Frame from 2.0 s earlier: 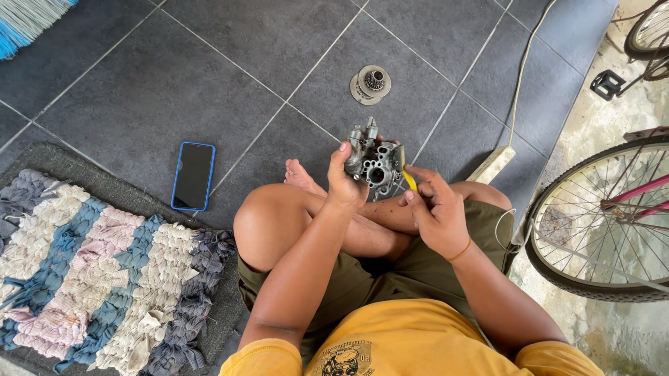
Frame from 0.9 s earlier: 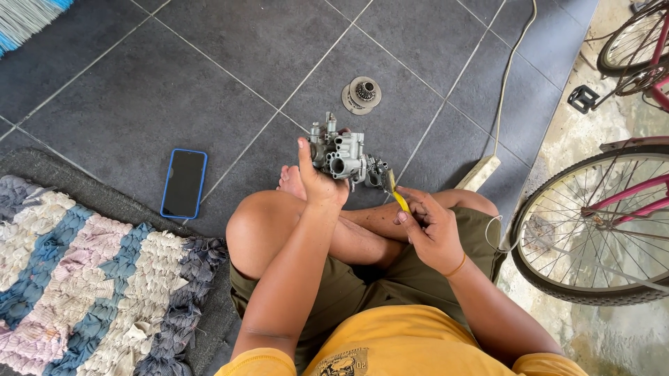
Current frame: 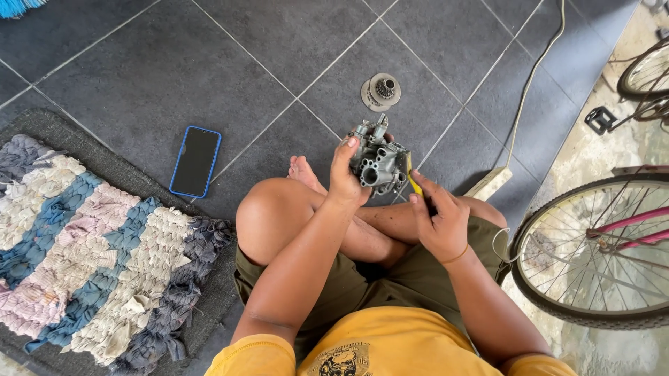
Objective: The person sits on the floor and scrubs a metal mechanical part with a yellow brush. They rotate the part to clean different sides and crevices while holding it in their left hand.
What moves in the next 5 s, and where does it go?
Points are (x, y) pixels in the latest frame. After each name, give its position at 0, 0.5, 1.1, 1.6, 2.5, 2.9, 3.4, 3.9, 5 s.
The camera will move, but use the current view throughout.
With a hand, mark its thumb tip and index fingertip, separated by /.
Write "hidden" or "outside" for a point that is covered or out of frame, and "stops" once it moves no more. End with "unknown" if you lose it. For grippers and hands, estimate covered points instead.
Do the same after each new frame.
grey metal carburetor body: (375, 159) (374, 159) (377, 158) (380, 163) (385, 162) (385, 166) (386, 168) (384, 171) (386, 176)
yellow brush: (415, 185) (410, 179) (449, 174) (429, 187) (443, 195) (438, 191) (448, 180) (455, 172) (445, 183)
left hand: (353, 140)/(376, 131) (367, 135)/(373, 132) (371, 130)/(349, 131) (373, 132)/(360, 135) (373, 136)/(385, 138) (377, 148)/(387, 147) (391, 155)/(393, 150) stops
right hand: (417, 194)/(413, 176) (412, 190)/(406, 176) (457, 185)/(443, 168) (430, 193)/(429, 188) (427, 191)/(442, 198) (419, 188)/(436, 195) (425, 179)/(444, 182) (431, 174)/(449, 177) (414, 191)/(436, 190)

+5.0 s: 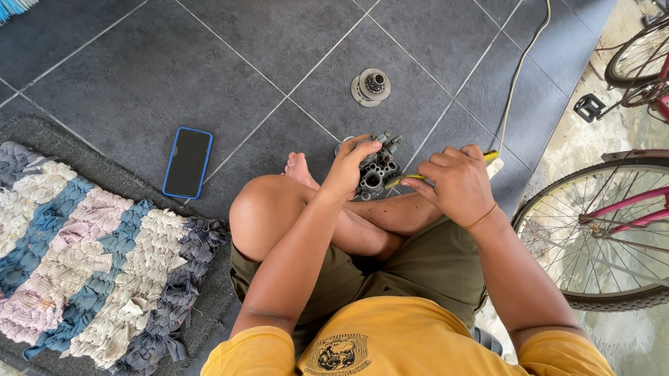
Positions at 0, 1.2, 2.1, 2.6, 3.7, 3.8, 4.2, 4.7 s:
grey metal carburetor body: (376, 167) (374, 163) (375, 151) (373, 148) (379, 152) (376, 151) (379, 152) (383, 156)
yellow brush: (434, 171) (430, 169) (407, 181) (442, 163) (478, 139) (461, 159) (413, 174) (416, 176)
left hand: (377, 145)/(383, 142) (365, 135)/(367, 134) (373, 130)/(370, 126) (382, 135)/(367, 131) (378, 139)/(376, 139) (381, 136)/(360, 124) (386, 141)/(373, 129) (391, 148)/(383, 139)
right hand: (405, 180)/(426, 178) (401, 175)/(420, 174) (398, 188)/(401, 182) (434, 170)/(436, 164) (463, 138)/(465, 137) (452, 164)/(451, 158) (404, 179)/(404, 173) (402, 183)/(408, 180)

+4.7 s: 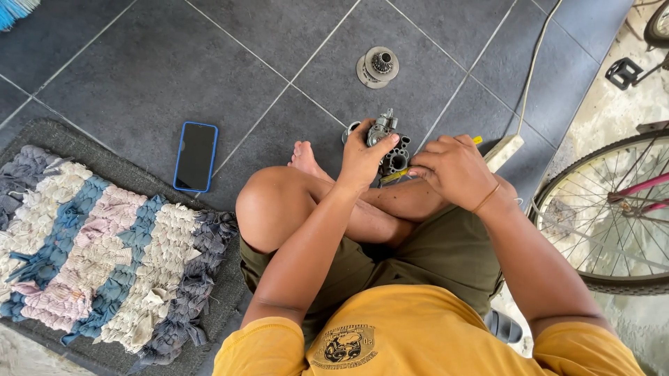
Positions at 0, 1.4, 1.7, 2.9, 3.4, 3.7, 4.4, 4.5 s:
grey metal carburetor body: (389, 144) (388, 144) (387, 143) (366, 126) (340, 130) (350, 129) stops
yellow brush: (423, 164) (413, 172) (414, 173) (410, 152) (382, 154) (382, 146) (397, 142) (395, 141)
left hand: (396, 136)/(388, 126) (395, 132)/(386, 126) (394, 133)/(383, 126) (358, 132)/(349, 111) (352, 124)/(307, 130) (353, 124)/(337, 121) (350, 133)/(337, 123) (349, 132)/(338, 123)
right hand: (409, 172)/(415, 168) (396, 178)/(411, 179) (400, 176)/(412, 178) (410, 159)/(406, 139) (381, 162)/(379, 146) (383, 153)/(382, 139) (397, 150)/(396, 133) (395, 149)/(393, 134)

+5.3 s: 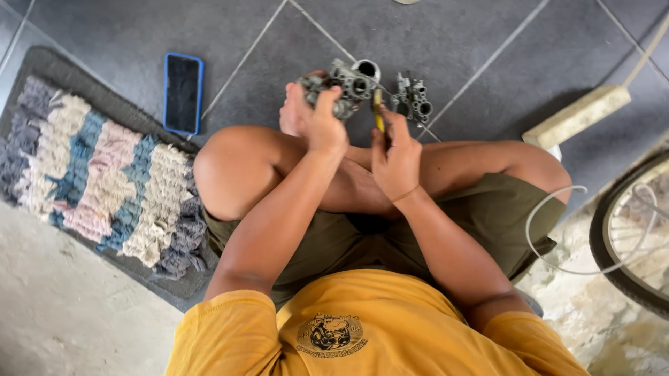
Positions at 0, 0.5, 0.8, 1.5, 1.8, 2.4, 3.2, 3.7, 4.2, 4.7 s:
grey metal carburetor body: (341, 89) (353, 100) (345, 90) (342, 89) (351, 83) (346, 97) (358, 106) (361, 105) (364, 111) (368, 108)
yellow brush: (380, 123) (392, 113) (386, 134) (384, 132) (405, 139) (402, 135) (406, 125) (408, 130) (402, 123) (428, 111)
left hand: (334, 84)/(322, 75) (362, 98)/(347, 82) (351, 90)/(336, 78) (333, 83)/(322, 75) (333, 86)/(335, 49) (330, 108)/(339, 53) (339, 122)/(349, 58) (357, 118)/(360, 59) (359, 118)/(368, 71) (362, 114)/(366, 57)
right hand: (378, 131)/(380, 112) (394, 116)/(393, 96) (387, 134)/(387, 116) (385, 136)/(383, 119) (405, 146)/(411, 122) (404, 143)/(402, 120) (406, 131)/(398, 114) (407, 137)/(401, 120) (404, 133)/(396, 118) (426, 119)/(425, 95)

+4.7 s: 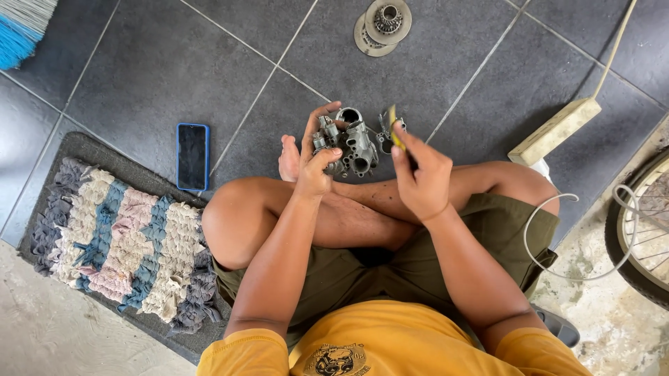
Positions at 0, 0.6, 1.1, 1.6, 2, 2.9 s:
grey metal carburetor body: (346, 146) (357, 156) (342, 149) (344, 147) (373, 175) (495, 270)
yellow brush: (399, 142) (389, 150) (397, 149) (394, 140) (429, 149) (534, 331)
left hand: (341, 152)/(338, 105) (355, 161)/(343, 107) (352, 166)/(330, 109) (349, 157)/(328, 103) (373, 184)/(380, 145) (498, 280)/(507, 243)
right hand: (399, 149)/(394, 129) (394, 158)/(387, 139) (398, 156)/(398, 134) (392, 140)/(388, 130) (422, 155)/(424, 143) (534, 343)/(538, 321)

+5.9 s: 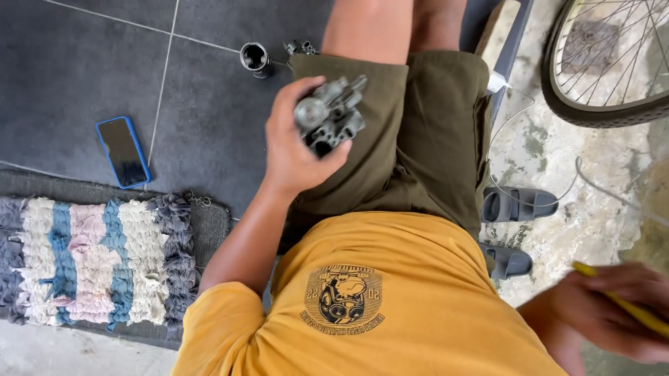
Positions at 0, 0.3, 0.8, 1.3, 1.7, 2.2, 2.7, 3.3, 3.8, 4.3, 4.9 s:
grey metal carburetor body: (329, 115) (350, 133) (336, 125) (336, 114) (327, 119) (328, 120) (333, 128) (338, 136) (335, 130) (344, 133) (342, 127)
yellow brush: (627, 305) (426, 160) (380, 144) (382, 146) (373, 148) (369, 138) (394, 141) (403, 110) (426, 96) (383, 151) (370, 130)
left hand: (346, 138)/(319, 85) (356, 152)/(345, 96) (346, 145)/(326, 96) (348, 133)/(327, 93) (340, 135)/(318, 95) (339, 140)/(321, 94) (339, 149)/(327, 100) (341, 161)/(344, 109) (341, 155)/(337, 104) (349, 147)/(338, 102) (351, 144)/(335, 97)
right hand: outside/(640, 301) (426, 170)/(427, 139) (387, 153)/(373, 140) (383, 153)/(374, 137) (378, 156)/(368, 141) (376, 148)/(367, 140) (398, 149)/(388, 135) (402, 108)/(397, 116) (428, 111)/(428, 98) (383, 149)/(374, 132) (365, 111)/(362, 97)

